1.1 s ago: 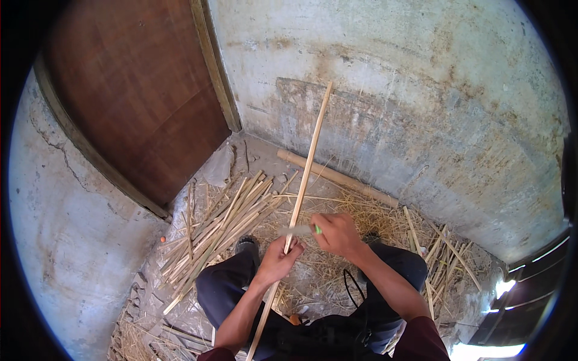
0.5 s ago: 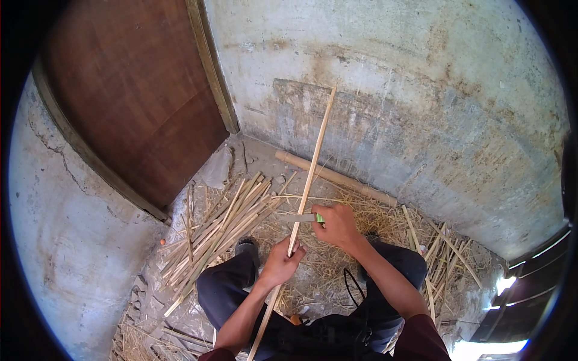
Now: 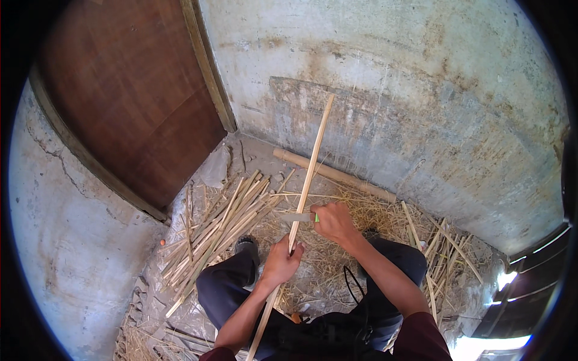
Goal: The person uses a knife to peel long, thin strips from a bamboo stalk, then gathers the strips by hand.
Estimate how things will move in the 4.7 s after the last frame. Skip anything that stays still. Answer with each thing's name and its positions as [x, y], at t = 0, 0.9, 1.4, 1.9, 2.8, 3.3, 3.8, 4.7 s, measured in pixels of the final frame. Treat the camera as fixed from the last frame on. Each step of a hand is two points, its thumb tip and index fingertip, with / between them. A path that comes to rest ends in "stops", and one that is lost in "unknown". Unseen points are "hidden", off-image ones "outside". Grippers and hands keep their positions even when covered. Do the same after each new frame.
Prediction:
green-handled knife: [307, 217] [318, 207] [310, 218] [313, 217] [313, 215] [313, 215] [314, 206] [317, 214]
left hand: [303, 245]/[296, 247] [308, 243]/[300, 243] [298, 240]/[294, 239] [299, 245]/[297, 245] [300, 237]/[294, 238] [299, 239]/[292, 236] [298, 238]/[290, 239] [307, 245]/[297, 243]
right hand: [317, 218]/[314, 215] [328, 208]/[326, 206] [317, 222]/[316, 221] [320, 217]/[318, 214] [322, 216]/[321, 214] [319, 219]/[318, 217] [321, 206]/[322, 204] [324, 215]/[322, 211]

